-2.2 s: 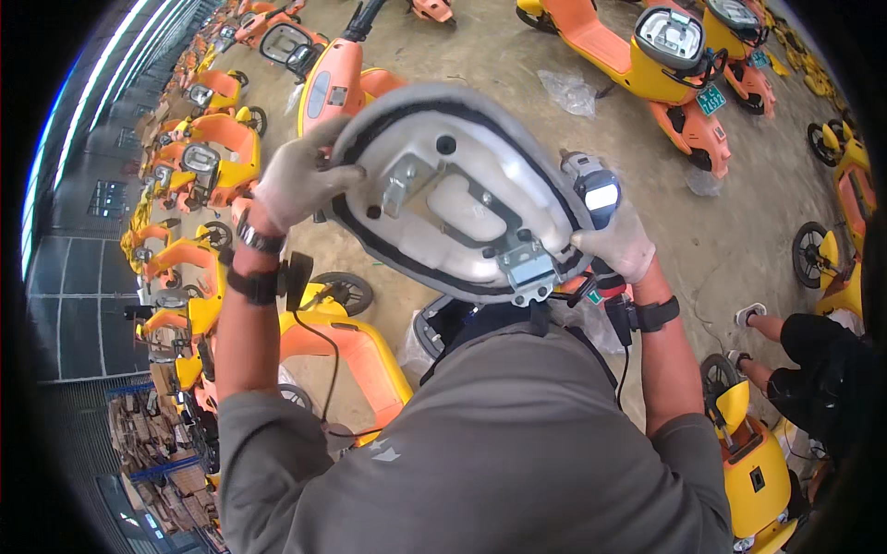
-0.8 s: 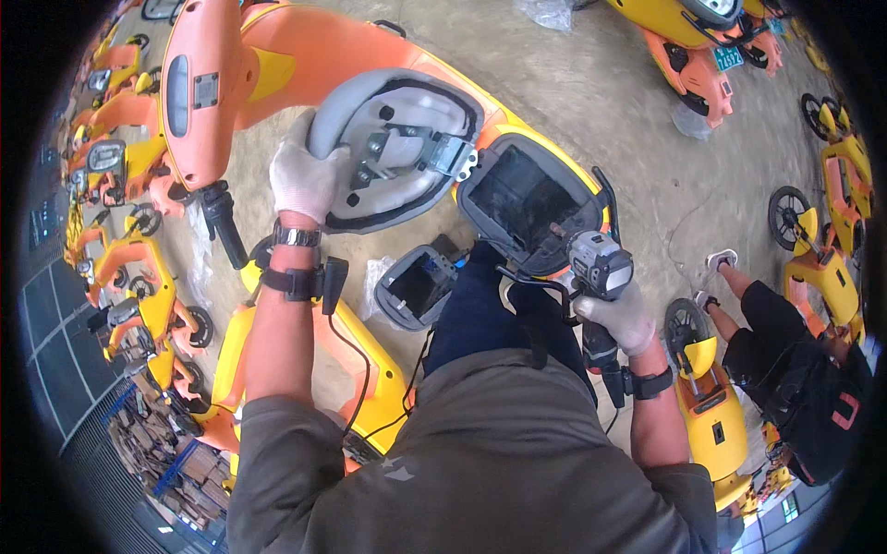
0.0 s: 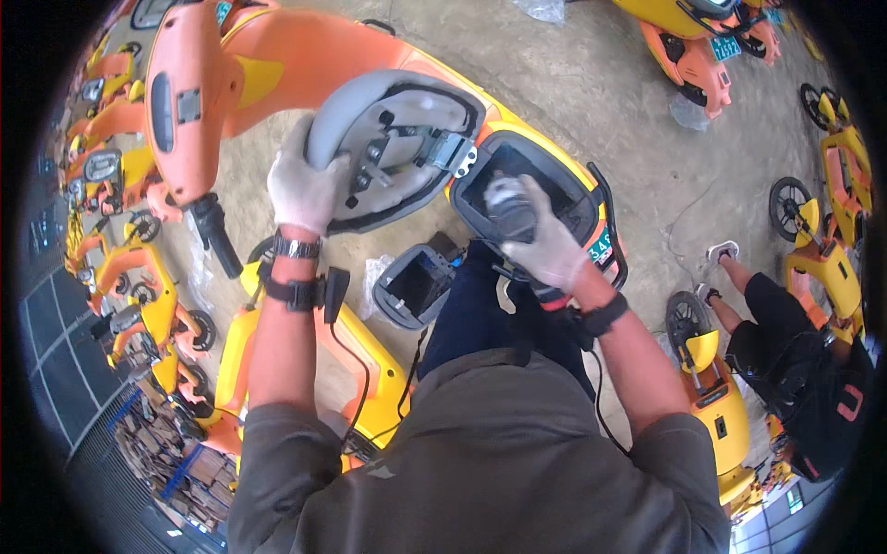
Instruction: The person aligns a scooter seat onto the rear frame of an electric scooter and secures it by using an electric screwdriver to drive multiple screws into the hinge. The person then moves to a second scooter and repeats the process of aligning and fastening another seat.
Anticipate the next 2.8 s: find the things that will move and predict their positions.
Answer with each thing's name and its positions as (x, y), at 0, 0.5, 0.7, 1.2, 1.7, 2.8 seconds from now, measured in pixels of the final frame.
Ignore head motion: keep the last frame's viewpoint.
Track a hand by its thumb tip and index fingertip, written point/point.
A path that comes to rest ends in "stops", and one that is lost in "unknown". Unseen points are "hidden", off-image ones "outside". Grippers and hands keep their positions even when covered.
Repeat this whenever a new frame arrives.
gray scooter seat: (395, 150) (379, 151) (374, 151) (376, 149) (377, 149) (383, 127)
cordless electric screwdriver: (516, 216) (437, 201) (439, 200) (435, 193) (437, 188) (518, 149)
left hand: (341, 156)/(311, 120) (313, 165)/(278, 128) (308, 167)/(275, 129) (307, 171)/(278, 130) (318, 173)/(278, 135) (362, 132)/(346, 106)
right hand: (509, 248)/(529, 179) (439, 238)/(466, 178) (442, 234)/(470, 175) (438, 229)/(466, 174) (445, 226)/(468, 173) (512, 170)/(514, 166)

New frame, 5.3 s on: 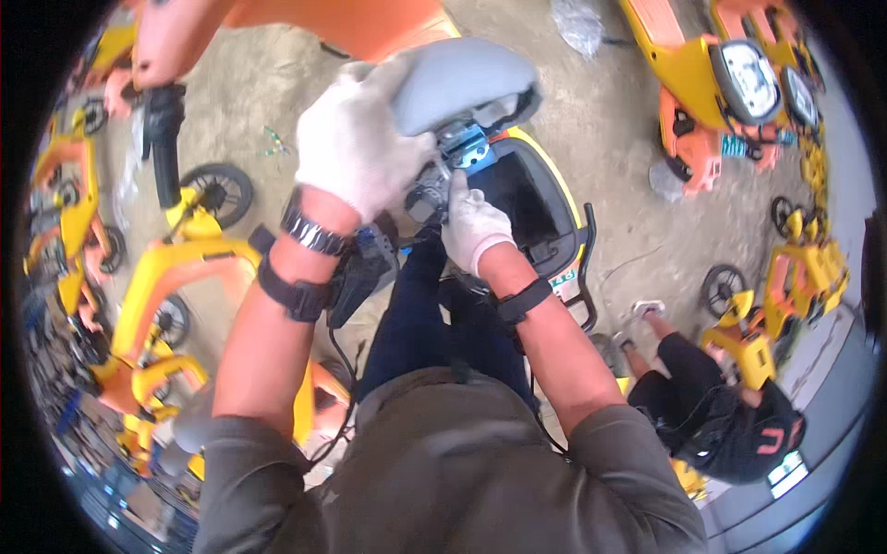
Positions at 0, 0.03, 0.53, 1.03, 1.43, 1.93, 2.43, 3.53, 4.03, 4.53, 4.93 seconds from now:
gray scooter seat: (450, 100) (452, 99) (454, 117) (463, 122) (459, 118) (484, 121) (459, 124) (464, 122) (471, 135) stops
cordless electric screwdriver: (430, 202) (424, 199) (413, 193) (417, 184) (422, 182) (425, 179) (423, 188) (408, 186) (442, 185) (440, 164) (440, 163)
left hand: (412, 130)/(408, 57) (409, 131)/(406, 58) (399, 122)/(397, 48) (415, 120)/(409, 46) (410, 119)/(406, 50) (440, 138)/(438, 56) (408, 152)/(404, 70) (418, 151)/(409, 65) (422, 184)/(419, 98) (421, 195)/(422, 109) (420, 192)/(416, 110)
right hand: (459, 222)/(464, 175) (456, 222)/(460, 175) (439, 224)/(444, 180) (443, 219)/(450, 172) (439, 219)/(456, 173) (444, 219)/(458, 174) (434, 222)/(457, 181) (431, 225)/(446, 178) (463, 225)/(478, 182) (462, 199)/(471, 164) (461, 203)/(474, 163)

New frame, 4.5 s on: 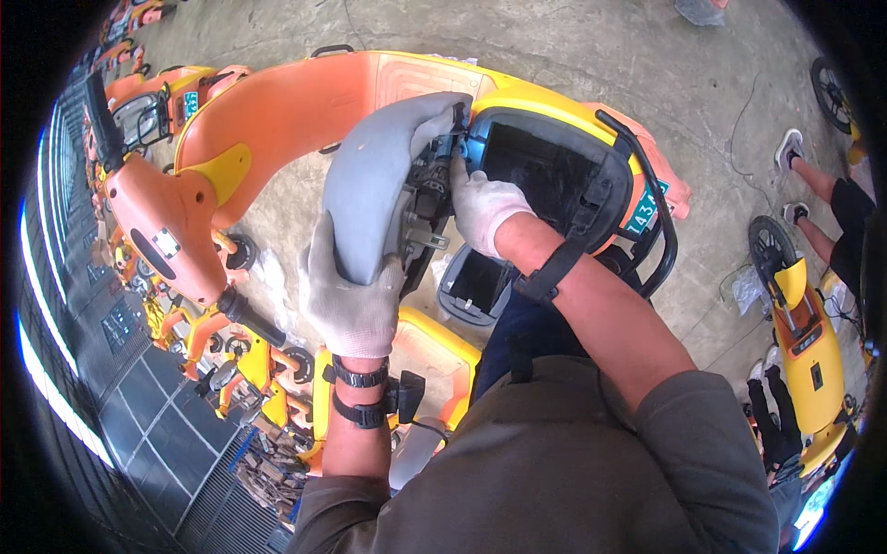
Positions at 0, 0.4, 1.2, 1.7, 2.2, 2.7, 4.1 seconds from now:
cordless electric screwdriver: (435, 191) (435, 191) (459, 205) (441, 193) (434, 191) (437, 196) (448, 193)
right hand: (475, 205)/(466, 166) (477, 208)/(467, 162) (495, 228)/(487, 175) (481, 213)/(469, 162) (482, 214)/(467, 159) (482, 220)/(469, 167) (490, 208)/(477, 163)

